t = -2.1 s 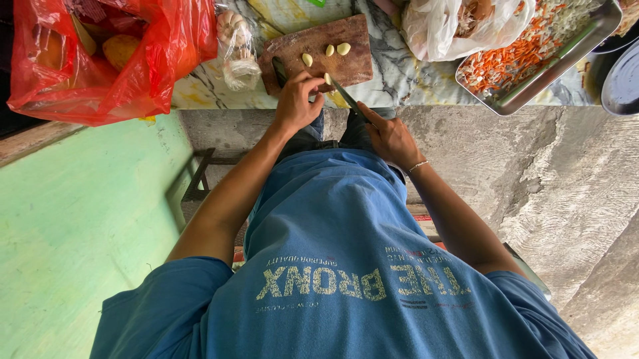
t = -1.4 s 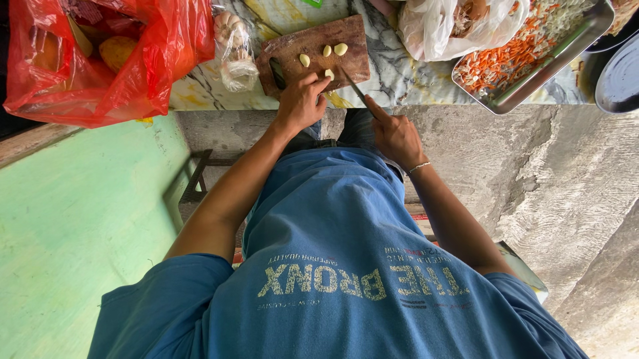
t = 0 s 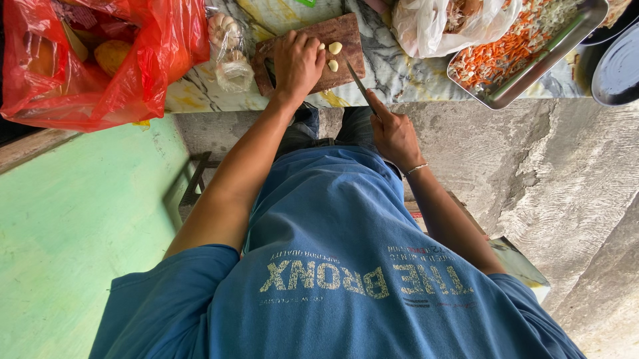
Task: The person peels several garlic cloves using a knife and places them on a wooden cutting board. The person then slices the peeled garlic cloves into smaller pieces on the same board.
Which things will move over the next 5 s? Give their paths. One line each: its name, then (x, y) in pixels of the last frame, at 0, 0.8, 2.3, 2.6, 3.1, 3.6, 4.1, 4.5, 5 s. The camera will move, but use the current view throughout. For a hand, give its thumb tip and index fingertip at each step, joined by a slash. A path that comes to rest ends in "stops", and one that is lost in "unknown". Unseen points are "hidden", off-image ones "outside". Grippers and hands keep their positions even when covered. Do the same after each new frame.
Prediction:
kitchen knife: (359, 85) (360, 63) (365, 68) (366, 69) (373, 73) (375, 74) (369, 84) (365, 90) (336, 56)
peeled garlic clove: (321, 46) (334, 75) (337, 87) (340, 91) (345, 93) (349, 92) (344, 97) (347, 105) hidden
left hand: (323, 49)/(314, 46) (335, 86)/(331, 67) (331, 91)/(323, 61) (333, 96)/(322, 64) (337, 98)/(327, 63) (341, 98)/(331, 63) (340, 102)/(321, 46) (344, 119)/(324, 15) (320, 64)/(300, 36)
right hand: (374, 118)/(369, 90) (374, 124)/(383, 69) (380, 130)/(393, 82) (380, 134)/(393, 87) (383, 138)/(400, 94) (383, 139)/(401, 95) (377, 145)/(394, 108) (376, 151)/(392, 111) (350, 98)/(347, 62)

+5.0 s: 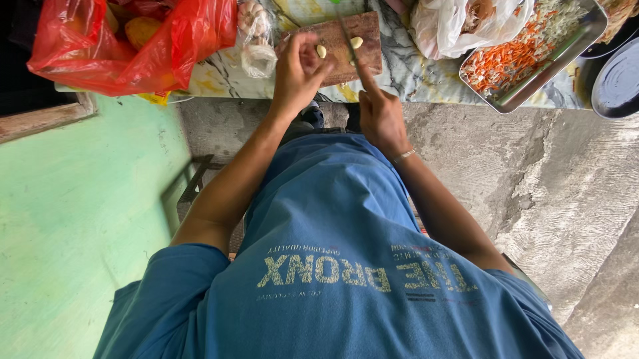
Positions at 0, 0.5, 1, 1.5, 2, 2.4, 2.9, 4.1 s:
kitchen knife: (352, 52) (337, 59) (336, 64) (341, 63) (343, 80) (350, 85) (364, 78) (364, 86)
peeled garlic clove: hidden hidden hidden (331, 76) (347, 62) stops
left hand: (334, 62)/(318, 35) (306, 83)/(335, 53) (308, 84)/(334, 57) (316, 93)/(329, 82) (314, 90)/(327, 78) (315, 89)/(323, 80) (323, 85)/(337, 72) (332, 79)/(339, 64)
right hand: (362, 93)/(362, 58) (349, 96)/(347, 69) (350, 101)/(349, 71) (354, 92)/(352, 69) (359, 107)/(353, 87) (369, 111)/(362, 91) (376, 106)/(372, 84) (381, 109)/(375, 89)

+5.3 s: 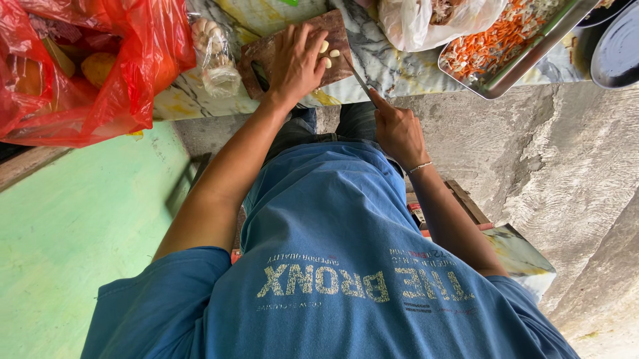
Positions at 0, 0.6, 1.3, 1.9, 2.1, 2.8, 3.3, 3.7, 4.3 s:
kitchen knife: (359, 80) (373, 58) (380, 62) (370, 92) (376, 91) (364, 100) (359, 101) (350, 95) (336, 123)
large peeled garlic clove: (323, 46) (325, 40) (348, 116) (338, 146) (343, 144) (326, 143) (314, 133) (317, 140) (289, 66)
left hand: (324, 58)/(321, 33) (321, 45)/(329, 31) (342, 108)/(341, 81) (337, 120)/(338, 99) (337, 121)/(338, 99) (324, 115)/(325, 93) (313, 109)/(310, 82) (316, 114)/(307, 106) (274, 59)/(276, 35)
right hand: (379, 112)/(371, 89) (388, 104)/(391, 67) (398, 132)/(415, 80) (407, 147)/(398, 87) (410, 150)/(404, 90) (406, 154)/(392, 102) (400, 157)/(392, 112) (388, 154)/(380, 112) (395, 163)/(375, 134)

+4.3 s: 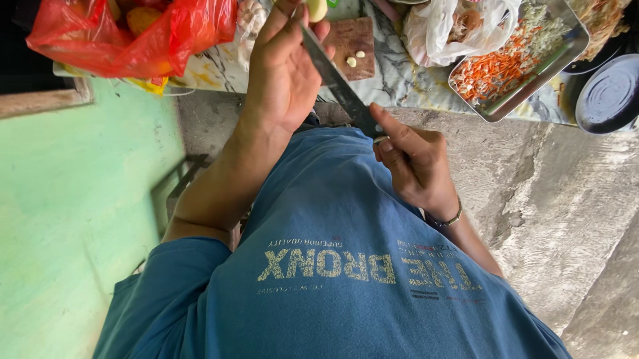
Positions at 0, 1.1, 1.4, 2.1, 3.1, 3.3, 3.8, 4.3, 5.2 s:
kitchen knife: (341, 90) (422, 123) (425, 127) (417, 104) (391, 116) (404, 111) (407, 96) (418, 88) (422, 106)
large peeled garlic clove: (316, 8) (419, 100) (442, 116) (339, 17) (341, 73) (341, 73) (344, 71) (363, 94) (373, 89)
left hand: (300, 18)/(305, 2) (413, 100)/outside (425, 110)/outside (328, 20)/outside (339, 72)/(330, 51) (338, 73)/(332, 53) (342, 71)/(334, 52) (364, 96)/(382, 69) (376, 87)/(376, 78)
right hand: (388, 139)/(375, 103) (462, 155)/(452, 125) (462, 157)/(452, 128) (443, 136)/(430, 125) (411, 128)/(404, 120) (417, 119)/(413, 113) (430, 118)/(427, 106) (442, 113)/(442, 102) (458, 117)/(452, 109)

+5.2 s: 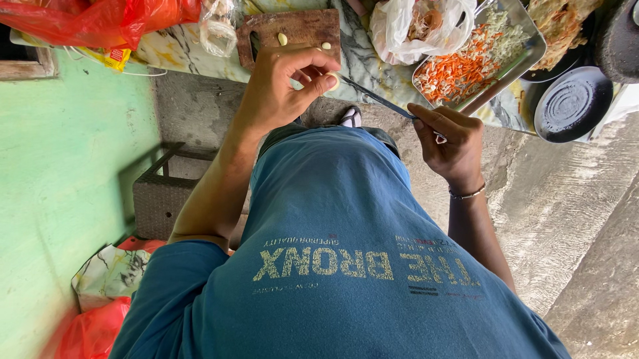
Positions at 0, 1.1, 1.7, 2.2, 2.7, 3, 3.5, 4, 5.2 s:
kitchen knife: (383, 102) (394, 61) (369, 88) (380, 89) (372, 98) (369, 104) (366, 106) (363, 111) (382, 85)
large peeled garlic clove: (332, 81) (367, 95) hidden hidden hidden hidden hidden (371, 137) (378, 131)
left hand: (335, 78)/(335, 70) (367, 102)/(362, 94) (330, 100)/(352, 73) (337, 96)/(338, 103) (327, 97)/(332, 60) (342, 119)/(344, 60) (334, 115)/(335, 60) (349, 103)/(346, 45) (346, 120)/(355, 87)
right hand: (418, 115)/(412, 106) (369, 96)/(378, 65) (374, 124)/(392, 87) (389, 120)/(408, 91) (402, 119)/(409, 95) (400, 120)/(402, 97) (398, 122)/(397, 101) (374, 136)/(379, 110) (382, 126)/(389, 108)

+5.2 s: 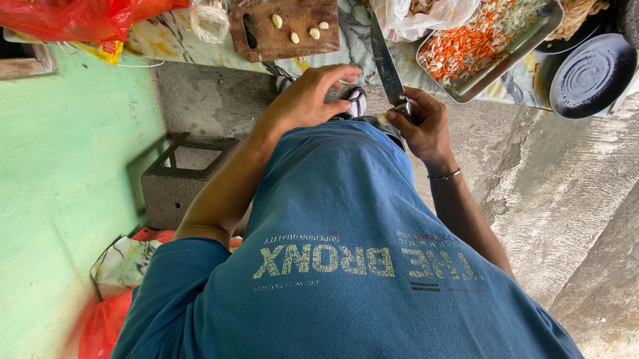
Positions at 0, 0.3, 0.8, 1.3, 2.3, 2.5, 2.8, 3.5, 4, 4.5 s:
kitchen knife: (386, 70) (385, 70) (391, 66) (397, 59) (365, 90) (355, 93) (360, 93) (361, 101) (377, 57) (349, 56)
large peeled garlic clove: (383, 119) (382, 118) (384, 115) (381, 109) (362, 82) (361, 85) (367, 83) (368, 82) (299, 36) (283, 33)
peeled garlic clove: (277, 21) (277, 21) (277, 21) (277, 21) (277, 21) (277, 21) (277, 21) (277, 21) (284, 35) (289, 43)
left hand: (350, 108)/(358, 72) (351, 104)/(359, 71) (354, 104)/(361, 74) (370, 126)/(378, 94) (360, 89)/(374, 76) (360, 94)/(375, 77) (362, 99)/(372, 80) (371, 92)/(358, 81) (305, 40)/(296, 38) (289, 43)/(282, 38)
right hand: (388, 113)/(395, 94) (388, 114)/(394, 96) (391, 111)/(397, 96) (389, 104)/(396, 88) (386, 108)/(379, 83) (377, 113)/(381, 78) (373, 116)/(381, 76) (379, 121)/(381, 79) (387, 89)/(387, 57) (358, 90)/(364, 70)

